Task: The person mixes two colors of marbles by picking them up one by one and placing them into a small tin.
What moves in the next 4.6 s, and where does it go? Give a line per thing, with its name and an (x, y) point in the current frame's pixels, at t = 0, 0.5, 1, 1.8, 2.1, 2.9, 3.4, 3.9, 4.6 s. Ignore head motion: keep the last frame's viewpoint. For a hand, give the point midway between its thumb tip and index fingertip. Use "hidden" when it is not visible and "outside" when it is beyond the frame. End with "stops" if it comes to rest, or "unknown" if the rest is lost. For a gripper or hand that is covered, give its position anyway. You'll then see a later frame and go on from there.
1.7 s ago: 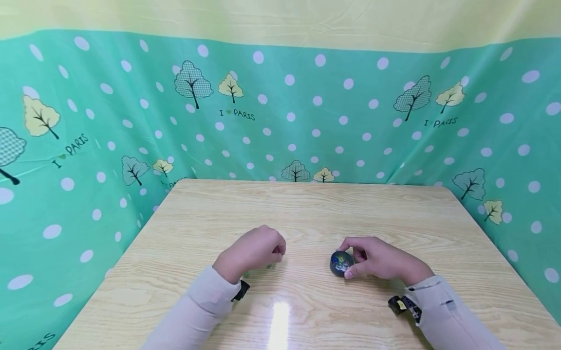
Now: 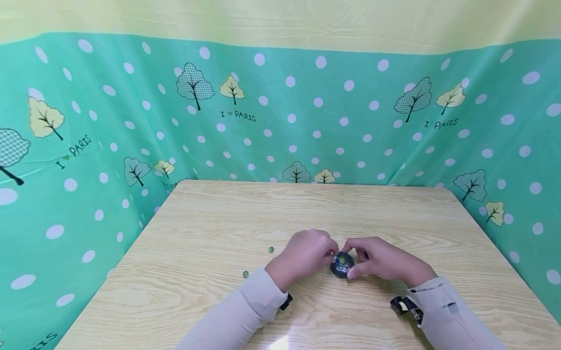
left hand: (333, 260) (334, 262) (334, 263) (336, 264) (336, 264) (324, 258) (297, 240) (270, 247) (265, 252)

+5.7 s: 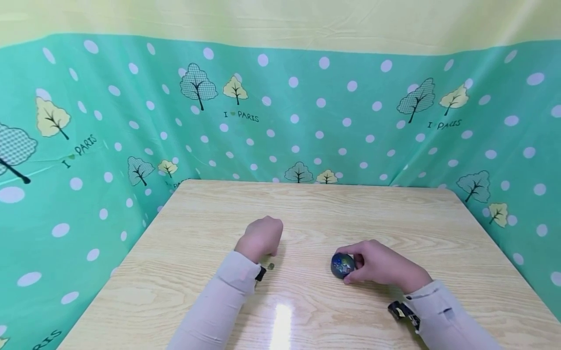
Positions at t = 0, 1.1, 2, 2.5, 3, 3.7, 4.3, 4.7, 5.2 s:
green glass marble: hidden hidden (312, 243) (320, 248) (332, 256) hidden hidden hidden hidden
left hand: (268, 251) (293, 240) (311, 246) (318, 252) (329, 259) (331, 264) (332, 267) (332, 267) (328, 265)

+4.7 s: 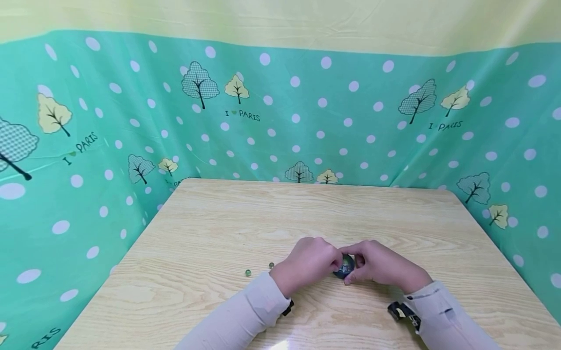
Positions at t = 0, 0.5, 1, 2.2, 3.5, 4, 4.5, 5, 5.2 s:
left hand: (332, 267) (328, 265) (314, 262) (262, 259) (237, 270) (242, 264) (251, 263) (271, 260) (277, 260)

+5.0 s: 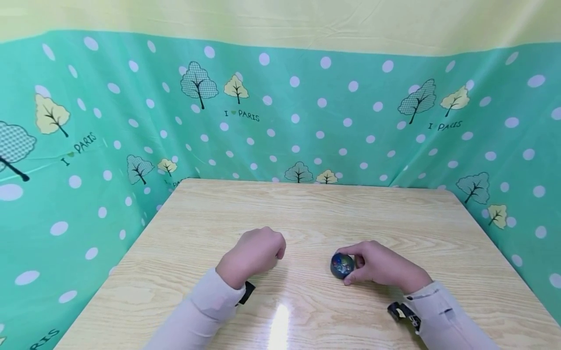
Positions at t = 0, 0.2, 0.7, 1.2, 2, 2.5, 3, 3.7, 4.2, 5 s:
left hand: (271, 261) (276, 260) (290, 260) (308, 259) (328, 256) (332, 260) (334, 264) (334, 265) (333, 260) (328, 256)

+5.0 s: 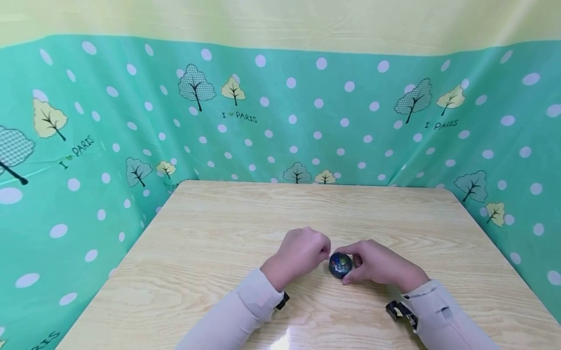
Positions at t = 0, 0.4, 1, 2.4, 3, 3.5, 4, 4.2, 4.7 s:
dark green glass marble: (269, 266) (269, 266) (269, 266) (269, 266) (271, 266) hidden hidden hidden (302, 257)
left hand: (326, 256) (310, 255) (291, 253) (259, 271) (262, 267) (266, 271) (273, 268) (280, 267) (297, 262)

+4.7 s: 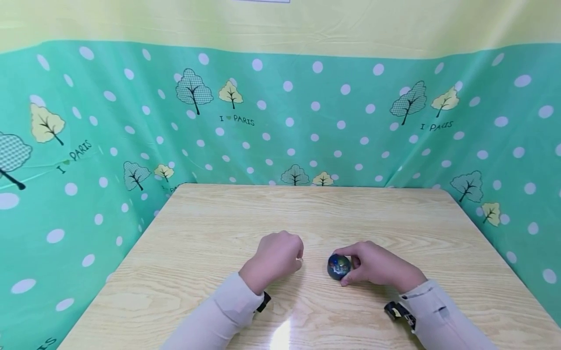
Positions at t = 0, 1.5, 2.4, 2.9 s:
dark green glass marble: (301, 259) (326, 253) (337, 259) hidden
left hand: (295, 264) (325, 258) (334, 264) unknown

